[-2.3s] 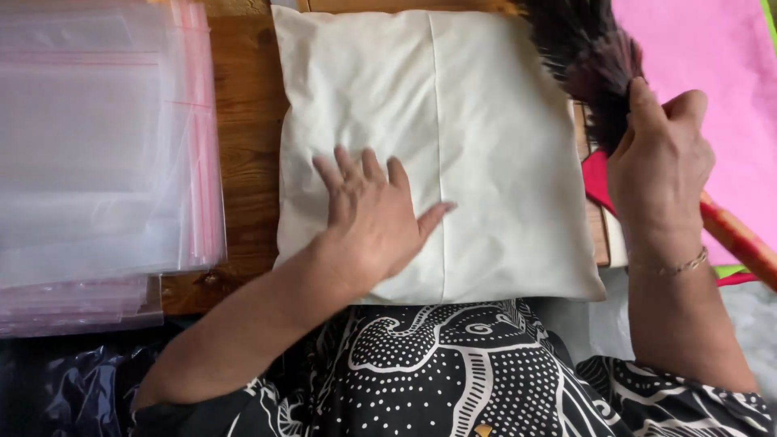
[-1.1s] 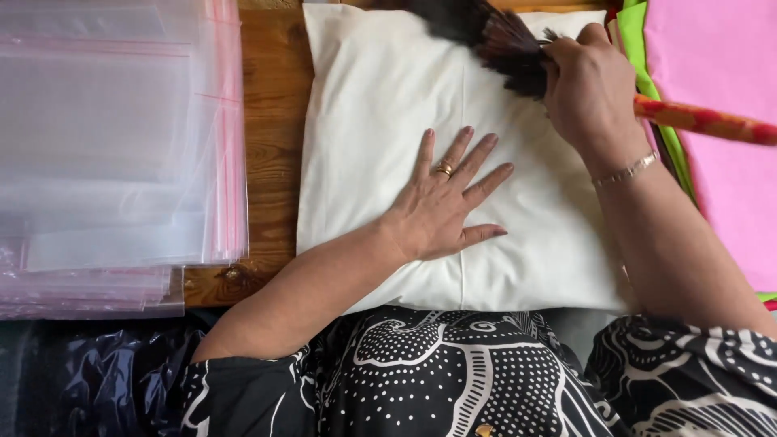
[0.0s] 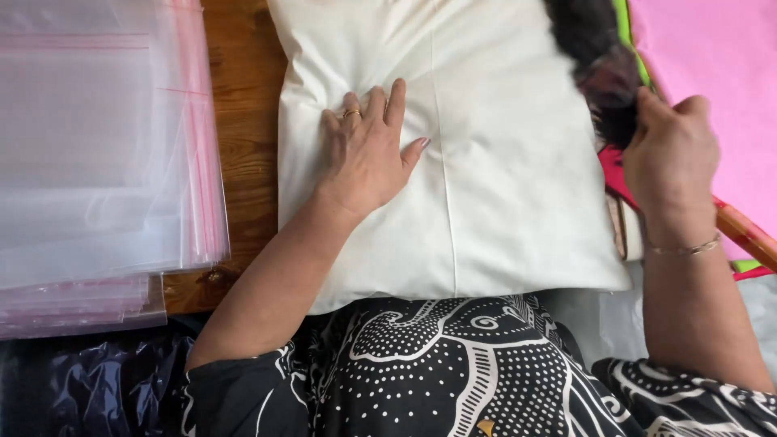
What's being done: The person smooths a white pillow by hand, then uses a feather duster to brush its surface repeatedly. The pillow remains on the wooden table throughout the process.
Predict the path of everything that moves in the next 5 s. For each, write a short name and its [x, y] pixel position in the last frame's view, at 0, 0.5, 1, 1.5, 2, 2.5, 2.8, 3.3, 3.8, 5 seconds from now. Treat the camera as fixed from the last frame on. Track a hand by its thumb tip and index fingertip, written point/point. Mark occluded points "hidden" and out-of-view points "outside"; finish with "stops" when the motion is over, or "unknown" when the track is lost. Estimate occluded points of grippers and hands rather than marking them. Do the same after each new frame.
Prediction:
white pillow: [439, 146] [426, 162] [428, 148] [428, 156] [425, 157] [427, 157] [430, 158] [433, 152] [438, 153] [429, 117]
feather duster: [637, 127] [556, 165] [514, 20] [506, 126] [524, 121] [648, 114] [470, 167] [559, 143] [638, 161] [590, 145]
left hand: [426, 138]/[397, 81] [371, 108]/[366, 115] [439, 203]/[394, 229] [398, 110]/[354, 49] [402, 112]/[365, 88] [402, 107]/[352, 56] [398, 109]/[367, 67] [401, 109]/[354, 56] [398, 109]/[353, 54] [389, 98]/[396, 70]
right hand: [639, 124]/[631, 94] [566, 207]/[574, 150] [514, 32]/[538, 9] [527, 142]/[505, 104] [549, 142]/[522, 96] [652, 114]/[637, 65] [507, 203]/[486, 152] [574, 197]/[565, 138] [635, 171]/[631, 131] [575, 165]/[605, 133]

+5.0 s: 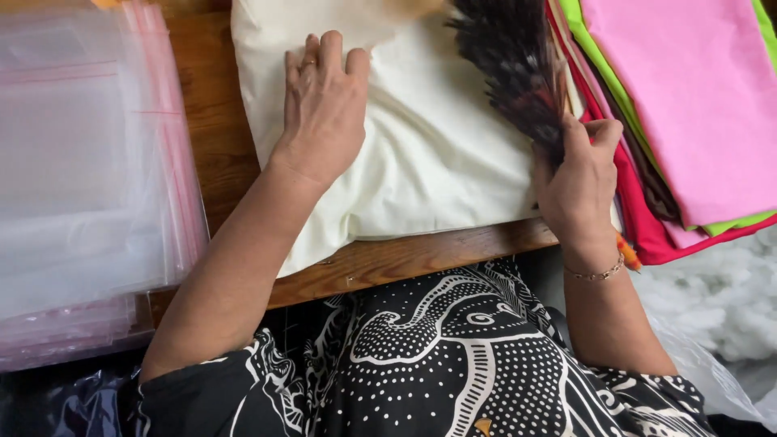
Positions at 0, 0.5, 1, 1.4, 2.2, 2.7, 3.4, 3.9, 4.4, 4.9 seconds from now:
white pillow: [395, 115] [396, 111] [404, 103] [408, 136] [409, 158] [408, 158] [405, 156] stops
feather duster: [552, 127] [501, 174] [442, 176] [624, 93] [587, 86] [533, 109] [542, 128] [479, 155] [469, 170] [589, 123]
left hand: [354, 100]/[357, 73] [432, 206]/[377, 123] [414, 193]/[375, 176] [416, 217]/[427, 175] [370, 118]/[286, 50] [398, 143]/[369, 77] [404, 152]/[370, 78] [399, 148]/[370, 87] [397, 127]/[356, 59] [403, 144]/[366, 75]
right hand: [541, 148]/[565, 114] [534, 199]/[522, 175] [495, 194]/[469, 159] [634, 106]/[630, 74] [608, 77]/[579, 73] [557, 132]/[538, 95] [567, 154]/[552, 114] [514, 182]/[493, 144] [509, 190]/[491, 154] [590, 141]/[589, 104]

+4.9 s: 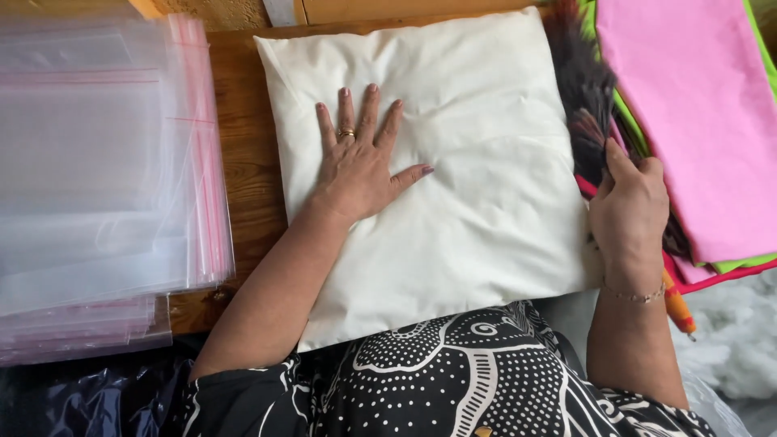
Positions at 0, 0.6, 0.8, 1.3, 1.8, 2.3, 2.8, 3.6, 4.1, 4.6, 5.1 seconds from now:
white pillow: [431, 174] [429, 173] [429, 169] [429, 174] [429, 172] [430, 172] [433, 173] [434, 177] [407, 185] [403, 179] [433, 152]
feather duster: [607, 158] [569, 166] [543, 169] [598, 153] [536, 162] [437, 181] [583, 133] [601, 136] [592, 142] stops
left hand: [429, 166]/[398, 99] [429, 165]/[399, 98] [430, 166]/[399, 99] [428, 167]/[399, 100] [427, 166]/[398, 103] [422, 168]/[412, 115] [439, 163]/[408, 98] [423, 189]/[382, 124] [420, 197]/[385, 133] [430, 222]/[413, 152] [456, 188]/[447, 124]
right hand: [607, 175]/[607, 140] [586, 191]/[585, 153] [568, 202]/[559, 167] [608, 175]/[611, 134] [562, 182]/[548, 147] [479, 187]/[446, 153] [603, 154]/[590, 116] [576, 145]/[592, 124] [517, 149]/[517, 133] [469, 86]/[509, 51] [541, 88]/[587, 46]

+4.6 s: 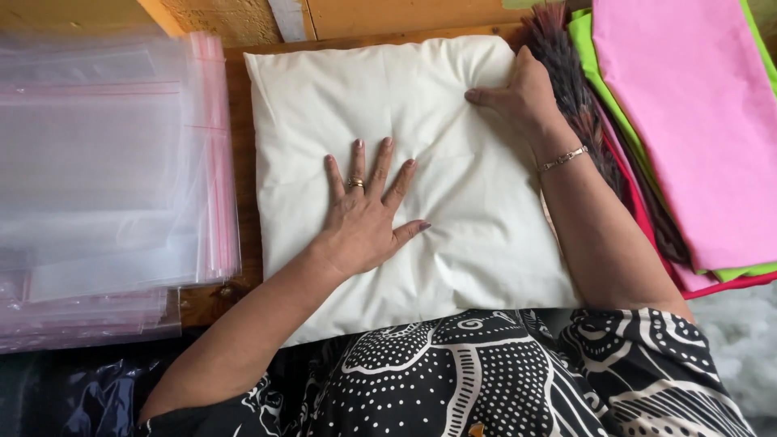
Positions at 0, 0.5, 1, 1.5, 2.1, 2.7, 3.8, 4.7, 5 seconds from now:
white pillow: [404, 185] [431, 158] [440, 166] [427, 160] [431, 163] [431, 166] [427, 165] stops
feather duster: [591, 146] [591, 146] [591, 146] [591, 146] [628, 142] [494, 120] [481, 191] [599, 158] [599, 158]
left hand: [428, 225]/[412, 158] [451, 192]/[445, 131] [443, 204]/[418, 144] [430, 140]/[405, 89] [485, 241]/[483, 173] [476, 255]/[480, 189] [462, 204]/[406, 132] [407, 178]/[390, 128] [433, 128]/[403, 90]
right hand: [469, 96]/[508, 62] [537, 96]/[580, 56] [465, 185]/[487, 128] [439, 215]/[447, 138] [635, 167]/[647, 164] [522, 131]/[501, 106] [532, 220]/[513, 176] [472, 194]/[487, 137] [503, 148]/[516, 100]

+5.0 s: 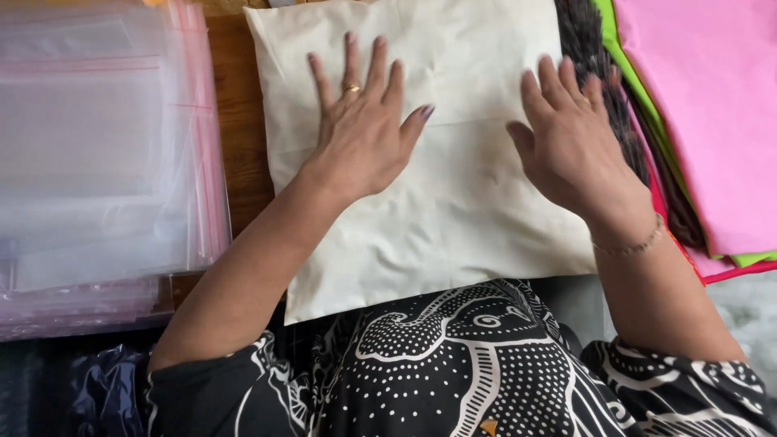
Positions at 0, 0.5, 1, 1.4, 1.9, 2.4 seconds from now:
left hand: [432, 105]/[399, 62] [415, 88]/[401, 45] [330, 58]/[279, 17] [466, 171]/[440, 109] [423, 158]/[372, 96] [386, 208]/[333, 149]
right hand: [509, 127]/[524, 73] [458, 93]/[475, 43] [471, 94]/[507, 41] [476, 96]/[513, 42] [447, 132]/[476, 66] [504, 177]/[542, 119]

